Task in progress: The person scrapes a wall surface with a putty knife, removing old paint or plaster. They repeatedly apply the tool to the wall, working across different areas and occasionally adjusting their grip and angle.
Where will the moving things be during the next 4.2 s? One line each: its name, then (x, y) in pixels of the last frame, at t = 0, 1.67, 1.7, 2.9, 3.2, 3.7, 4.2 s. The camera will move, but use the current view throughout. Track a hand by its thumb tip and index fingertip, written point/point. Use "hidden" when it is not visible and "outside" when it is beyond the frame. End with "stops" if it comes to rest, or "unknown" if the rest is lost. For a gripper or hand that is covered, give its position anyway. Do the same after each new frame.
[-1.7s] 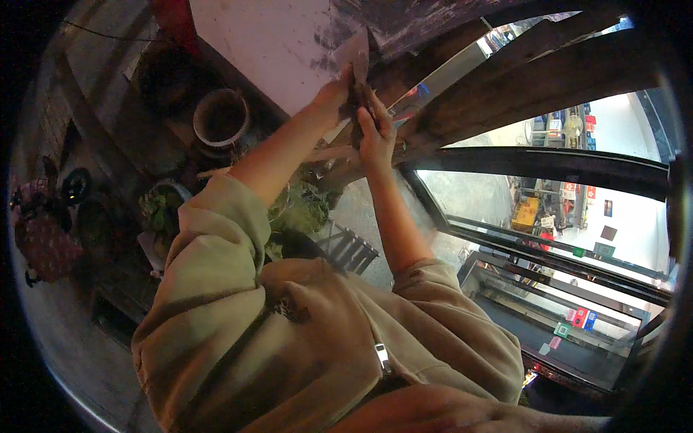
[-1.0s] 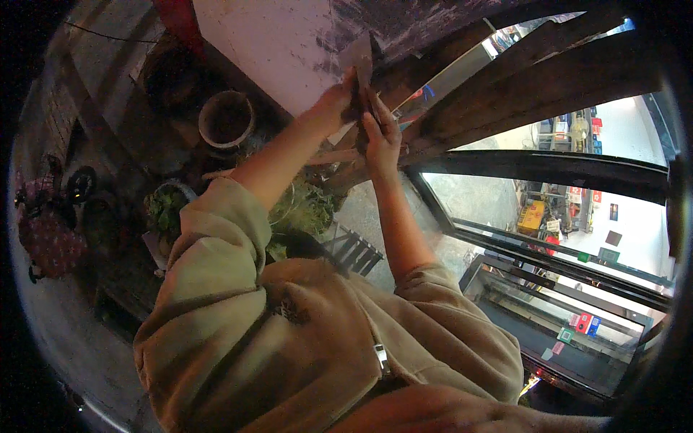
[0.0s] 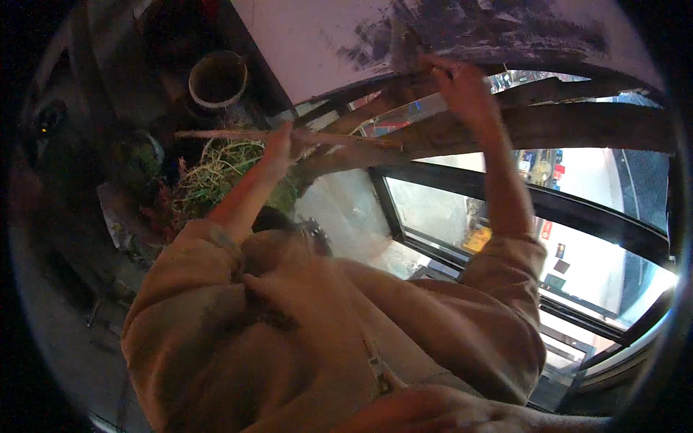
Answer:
wide metal putty knife: (415, 50) (364, 48) (358, 54) (332, 64) (305, 78) (308, 83) (317, 65)
left hand: (289, 116)/(303, 129) (238, 177)/(247, 182) (236, 180)/(245, 185) (227, 200)/(236, 203) (233, 198)/(241, 201) (248, 190)/(257, 191) (260, 176)/(270, 180)
right hand: (430, 70)/(422, 62) (377, 54)/(375, 51) (367, 59)/(365, 56) (340, 67)/(340, 63) (313, 79)/(315, 76) (317, 83)/(318, 81) (322, 66)/(322, 63)

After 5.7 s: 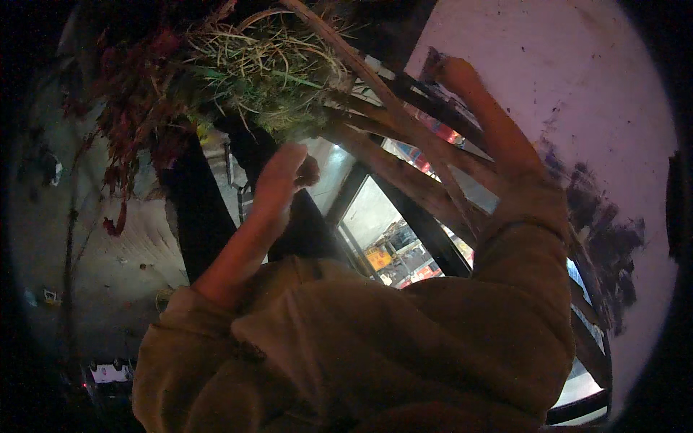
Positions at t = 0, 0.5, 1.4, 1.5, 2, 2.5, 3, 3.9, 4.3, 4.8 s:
wide metal putty knife: (436, 66) (423, 64) (438, 67) (428, 60) (431, 62) (467, 102) (432, 75) (433, 70) (442, 80) (505, 143)
right hand: (445, 74)/(443, 71) (430, 73)/(433, 70) (449, 81)/(441, 71) (439, 75)/(432, 67) (441, 73)/(433, 67) (478, 118)/(467, 111) (431, 89)/(433, 86) (428, 85)/(427, 80) (440, 101)/(438, 95) (501, 174)/(501, 155)

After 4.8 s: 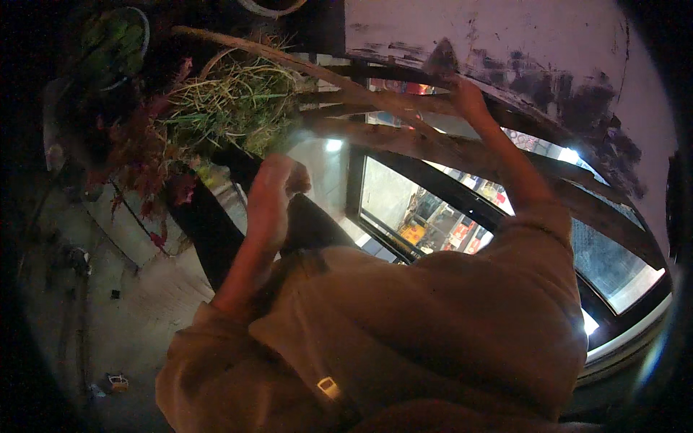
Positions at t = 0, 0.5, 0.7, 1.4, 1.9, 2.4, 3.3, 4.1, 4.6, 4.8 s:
wide metal putty knife: (446, 68) (465, 93) (460, 105) (458, 99) (460, 99) (559, 117) (551, 93) (497, 68) (543, 96) (516, 95)
left hand: (281, 161)/(292, 172) (274, 165)/(287, 175) (270, 161)/(280, 171) (318, 172)/(319, 183) (330, 173)/(333, 182) (339, 155)/(340, 157) (349, 164)/(347, 170) (311, 154)/(324, 156) (299, 132)/(309, 145) (304, 144)/(309, 152)
right hand: (456, 95)/(449, 80) (459, 119)/(456, 111) (451, 129)/(449, 121) (442, 116)/(442, 106) (446, 119)/(447, 109) (559, 141)/(560, 127) (562, 104)/(557, 95) (506, 81)/(501, 69) (550, 111)/(544, 94) (536, 107)/(529, 94)

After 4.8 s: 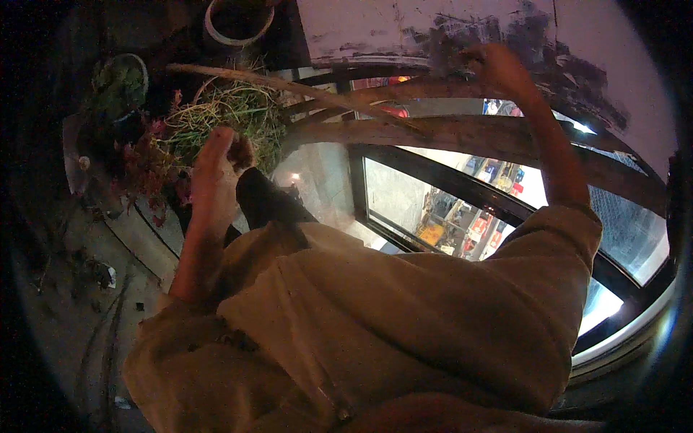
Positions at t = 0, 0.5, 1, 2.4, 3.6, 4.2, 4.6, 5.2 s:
wide metal putty knife: (454, 54) (384, 52) (372, 53) (372, 41) (355, 40) (349, 47) (315, 53) (338, 112)
left hand: (222, 131)/(232, 138) (212, 145)/(224, 151) (203, 151)/(215, 156) (215, 151)/(227, 156) (207, 149)/(218, 153) (214, 150)/(224, 152) (208, 157)/(217, 161) (287, 145)/(293, 151)
right hand: (477, 60)/(468, 50) (399, 67)/(392, 60) (384, 66)/(382, 63) (390, 54)/(376, 46) (365, 47)/(358, 46) (361, 57)/(353, 53) (319, 60)/(320, 57) (345, 144)/(350, 132)

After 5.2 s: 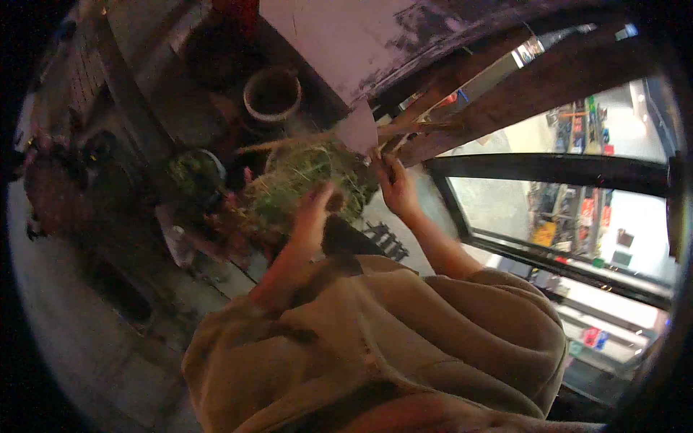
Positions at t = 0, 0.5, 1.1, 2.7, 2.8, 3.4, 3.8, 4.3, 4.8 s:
wide metal putty knife: (366, 143) (409, 135) (434, 87) (395, 47) (395, 46) (393, 46) (412, 34) stops
left hand: (325, 184)/(335, 188) (413, 160)/(404, 154) (434, 108)/(419, 97) (398, 39)/(396, 45) (393, 42)/(391, 48) (393, 41)/(390, 45) (411, 32)/(406, 37) (414, 28)/(409, 36) (409, 35)/(404, 42)
right hand: (382, 169)/(384, 157) (417, 173)/(416, 158) (431, 125)/(435, 113) (386, 65)/(383, 62) (385, 68)/(381, 65) (381, 68)/(382, 67) (395, 62)/(393, 59) stops

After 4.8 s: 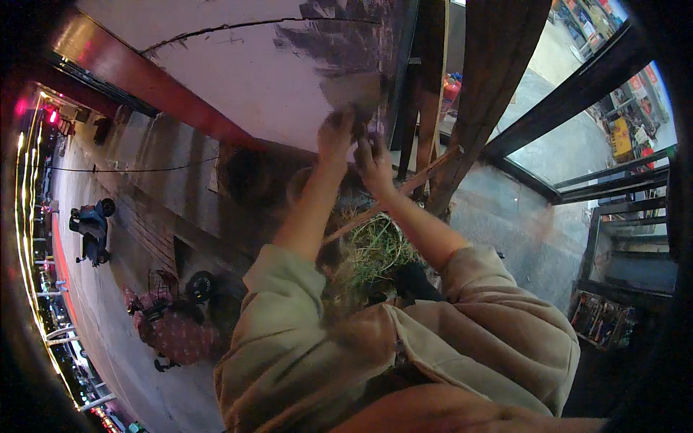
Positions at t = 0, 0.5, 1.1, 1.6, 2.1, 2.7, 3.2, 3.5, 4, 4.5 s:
wide metal putty knife: (358, 105) (381, 62) (387, 88) (387, 45) (394, 61) (420, 114) (425, 131) (414, 88) (408, 29) (429, 8)
left hand: (351, 108)/(354, 114) (375, 63)/(375, 67) (379, 84)/(375, 86) (382, 43)/(382, 45) (386, 56)/(386, 61) (375, 65)/(363, 68) (340, 12)/(338, 27) (388, 86)/(394, 95) (391, 29)/(403, 47) outside/(405, 19)
right hand: (361, 141)/(361, 137) (380, 102)/(380, 98) (378, 123)/(377, 118) (384, 93)/(383, 87) (393, 107)/(393, 102) (421, 157)/(420, 155) (428, 167)/(425, 166) (422, 138)/(420, 126) (414, 95)/(412, 68) (420, 73)/(427, 42)

